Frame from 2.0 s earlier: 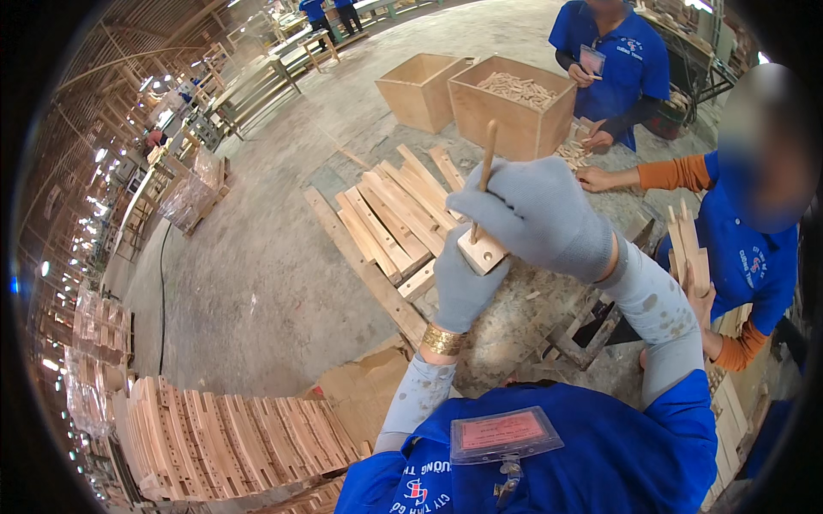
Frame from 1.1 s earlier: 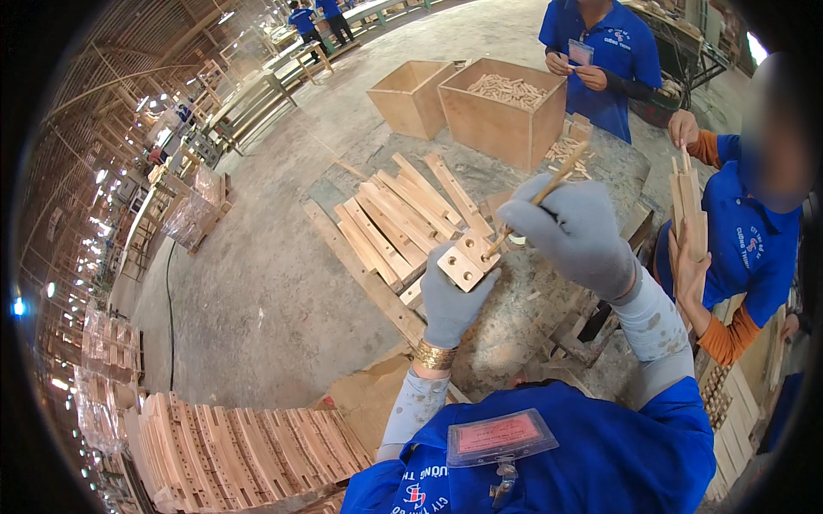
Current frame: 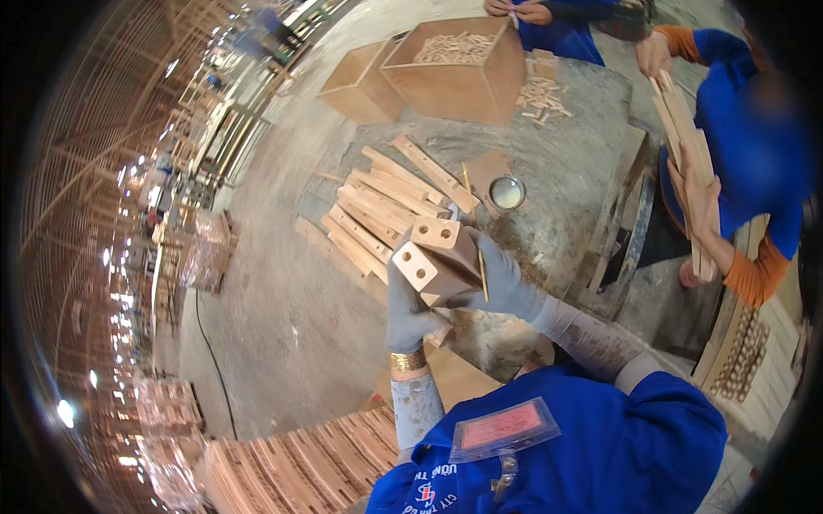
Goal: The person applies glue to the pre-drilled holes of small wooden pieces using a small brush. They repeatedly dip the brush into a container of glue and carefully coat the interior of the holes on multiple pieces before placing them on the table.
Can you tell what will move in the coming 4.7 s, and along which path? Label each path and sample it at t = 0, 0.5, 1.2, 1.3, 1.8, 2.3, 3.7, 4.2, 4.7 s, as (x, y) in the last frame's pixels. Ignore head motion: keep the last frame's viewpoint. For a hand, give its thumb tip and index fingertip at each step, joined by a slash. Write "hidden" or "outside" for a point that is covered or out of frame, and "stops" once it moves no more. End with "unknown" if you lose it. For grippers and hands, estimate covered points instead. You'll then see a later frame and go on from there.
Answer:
thin wooden glue brush stick: (482, 270) (415, 231) (516, 192) (516, 191) (519, 214) (536, 182) (469, 269) (467, 295) (490, 261)
bundle of drilled wooden pieces: (435, 261) (372, 270) (372, 307) (373, 308) (369, 308) (379, 295) (370, 315) (373, 309) (374, 305)
left hand: (448, 304)/(415, 251) (434, 302)/(426, 263) (325, 321)/(338, 276) (325, 323)/(337, 279) (321, 322)/(334, 280) (374, 298)/(342, 296) (331, 345)/(334, 311) (325, 349)/(336, 309) (331, 342)/(333, 314)
right hand: (450, 303)/(464, 233) (392, 258)/(408, 200) (511, 179)/(520, 188) (517, 179)/(520, 187) (542, 214)/(532, 213) (535, 183)/(529, 185) (456, 283)/(444, 271) (435, 320)/(440, 310) (474, 262)/(464, 262)

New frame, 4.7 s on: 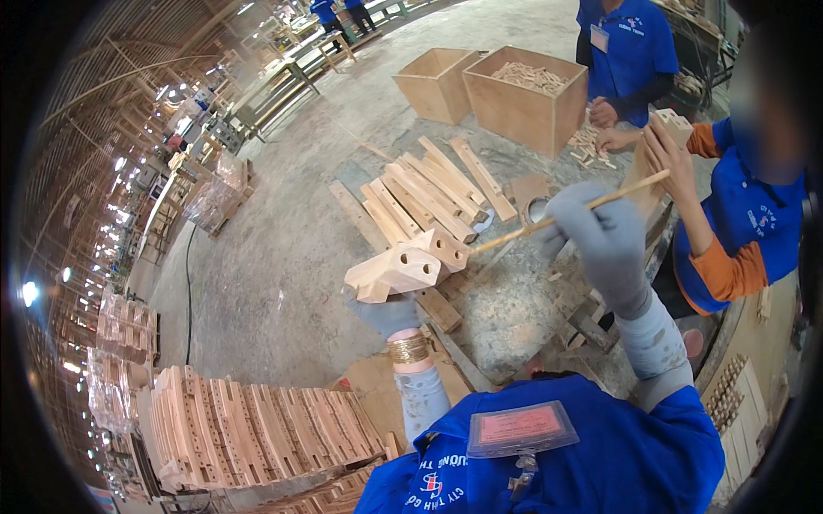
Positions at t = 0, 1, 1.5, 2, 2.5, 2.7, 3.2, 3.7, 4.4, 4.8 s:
thin wooden glue brush stick: (570, 213) (554, 216) (571, 176) (532, 228) (538, 216) (543, 223) (527, 249) (547, 262) (606, 191) (555, 179)
bundle of drilled wooden pieces: (404, 266) (398, 279) (413, 264) (412, 276) (407, 278) (403, 278) (404, 274) (396, 276) (546, 212) (591, 217)
left hand: (350, 288)/(361, 263) (348, 282)/(358, 264) (410, 266)/(377, 252) (358, 290)/(379, 263) (348, 294)/(368, 269) (346, 297)/(364, 269) (346, 291)/(362, 267) (337, 293)/(361, 265) (535, 203)/(547, 199) (587, 213)/(579, 214)
right hand: (559, 210)/(548, 211) (556, 209)/(557, 219) (576, 173)/(565, 178) (508, 242)/(508, 236) (521, 226)/(515, 224) (535, 224)/(527, 224) (500, 267)/(498, 262) (523, 269)/(517, 264) (589, 247)/(602, 204) (592, 240)/(601, 208)

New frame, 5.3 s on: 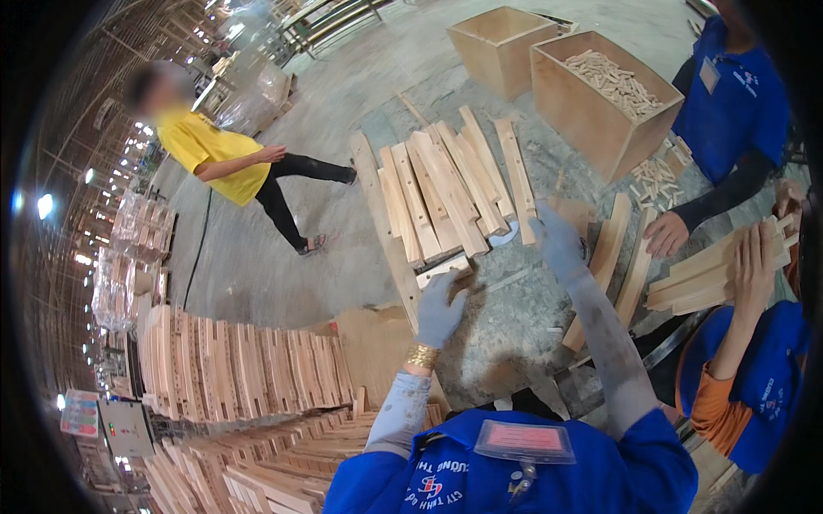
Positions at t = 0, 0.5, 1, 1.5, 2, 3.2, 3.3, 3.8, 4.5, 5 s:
thin wooden glue brush stick: (557, 193) (554, 170) (538, 173) (551, 226) (561, 286) (587, 264) (589, 263) (586, 256) (652, 338) (641, 324)
bundle of drilled wooden pieces: (513, 180) (500, 173) (459, 163) (433, 214) (439, 296) (444, 305) (451, 308) (448, 314) (537, 323) (548, 337)
left hand: (467, 292)/(461, 270) (503, 229)/(508, 222) (295, 121)/(308, 107) (401, 173)/(390, 138) (452, 299)/(414, 245) (464, 319)/(413, 271) (475, 322)/(429, 272) (479, 326)/(430, 280) (551, 335)/(536, 290) (556, 348)/(548, 304)
right hand: (533, 222)/(537, 206) (530, 199)/(535, 187) (509, 193)/(522, 173) (486, 308)/(499, 287) (556, 325)/(555, 310) (586, 281)/(588, 279) (611, 276)/(605, 282) (611, 268)/(604, 274) (648, 331)/(638, 324) (617, 316)/(621, 311)

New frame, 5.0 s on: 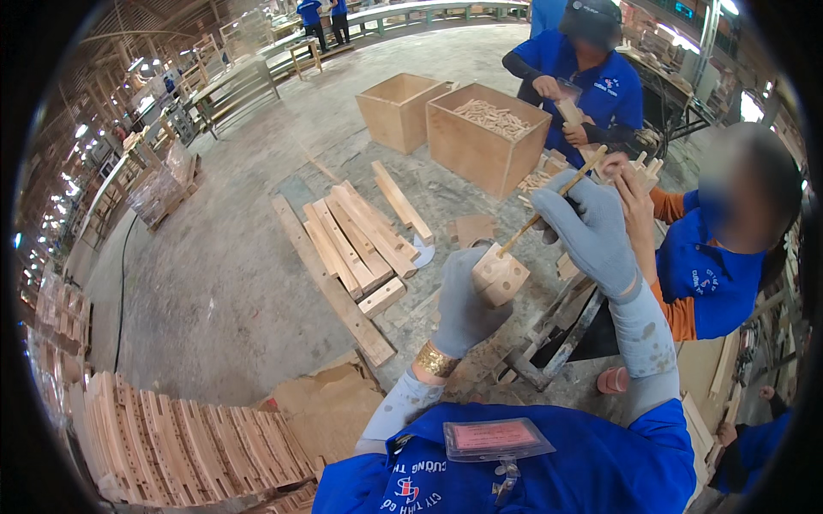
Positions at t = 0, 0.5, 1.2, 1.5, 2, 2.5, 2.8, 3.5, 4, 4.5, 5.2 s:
thin wooden glue brush stick: (553, 200) (579, 201) (586, 203) (603, 209) (595, 214) (557, 233) (562, 231) (558, 244) (512, 220) (541, 226) (491, 231)
bundle of drilled wooden pieces: (499, 275) (498, 274) (498, 273) (498, 272) (496, 273) (490, 274) (478, 274) (426, 279) (439, 285) (429, 276) (425, 297)
left hand: (506, 293)/(491, 249) (504, 289)/(490, 250) (505, 291)/(489, 251) (504, 287)/(492, 251) (503, 289)/(490, 251) (507, 294)/(488, 255) (500, 298)/(470, 253) (427, 280)/(380, 237) (442, 286)/(402, 248) (438, 284)/(390, 247) (452, 309)/(407, 272)
right hand: (538, 196)/(539, 205) (576, 182)/(572, 198) (600, 176)/(588, 188) (621, 184)/(606, 194) (607, 191)/(596, 199) (549, 239)/(555, 235) (552, 249)/(552, 236) (552, 243)/(551, 234) (522, 250)/(518, 244) (536, 231)/(531, 238) (484, 235)/(489, 239)

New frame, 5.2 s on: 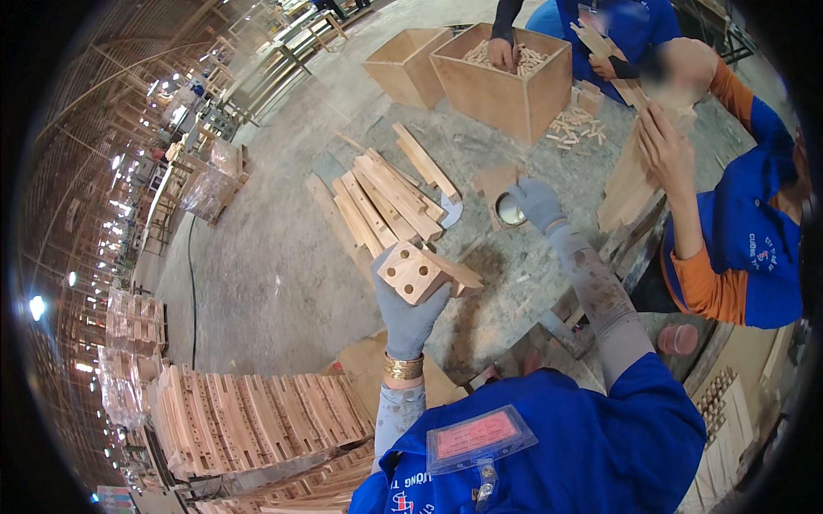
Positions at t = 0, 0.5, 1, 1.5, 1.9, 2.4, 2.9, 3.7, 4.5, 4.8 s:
thin wooden glue brush stick: (518, 182) (534, 203) (504, 137) (417, 190) (418, 188) (505, 165) (519, 188) (527, 210) (440, 180) (436, 193)
bundle of drilled wooden pieces: (419, 272) (420, 269) (439, 246) (456, 242) (456, 241) (449, 243) (419, 254) (417, 256) (440, 235) (444, 234)
left hand: (449, 284)/(399, 248) (452, 282)/(401, 245) (468, 268)/(427, 224) (477, 264)/(442, 220) (478, 264)/(443, 221) (475, 267)/(436, 221) (450, 271)/(407, 232) (450, 271)/(402, 233) (468, 257)/(429, 213) (467, 255)/(430, 211)
right hand: (510, 188)/(518, 191) (550, 193)/(543, 198) (496, 116)/(491, 124) (399, 216)/(409, 205) (399, 210)/(407, 197) (482, 166)/(495, 166) (509, 193)/(520, 196) (544, 201)/(541, 200) (413, 209)/(429, 196) (416, 226)/(414, 213)

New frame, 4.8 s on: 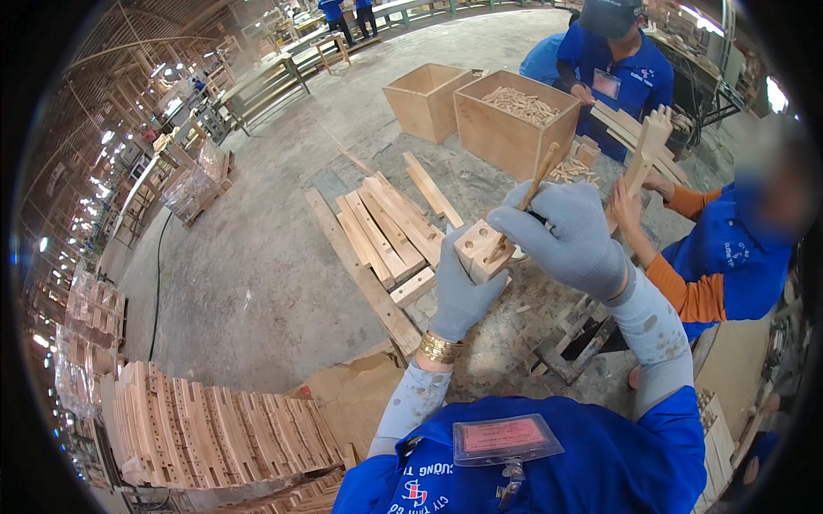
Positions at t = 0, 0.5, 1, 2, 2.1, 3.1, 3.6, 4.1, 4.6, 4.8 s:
thin wooden glue brush stick: (525, 202) (549, 169) (511, 184) (553, 240) (549, 248) (538, 239) (534, 237) (525, 233) (529, 241) (528, 252)
bundle of drilled wooden pieces: (484, 251) (484, 254) (488, 254) (458, 249) (458, 253) (400, 277) (381, 310) (376, 315) (378, 312) (384, 307)
left hand: (504, 271)/(472, 228) (504, 274)/(474, 232) (506, 277)/(476, 234) (471, 252)/(432, 218) (460, 245)/(424, 209) (412, 310)/(414, 296) (331, 307)/(367, 269) (317, 316)/(344, 270) (322, 306)/(352, 268) (328, 298)/(359, 262)
right hand: (505, 227)/(500, 217) (536, 164)/(533, 170) (494, 195)/(507, 197) (534, 273)/(544, 236) (522, 289)/(538, 242) (468, 267)/(471, 241) (533, 231)/(530, 233) (519, 233)/(526, 236) (532, 248)/(532, 250) (547, 252)/(542, 252)

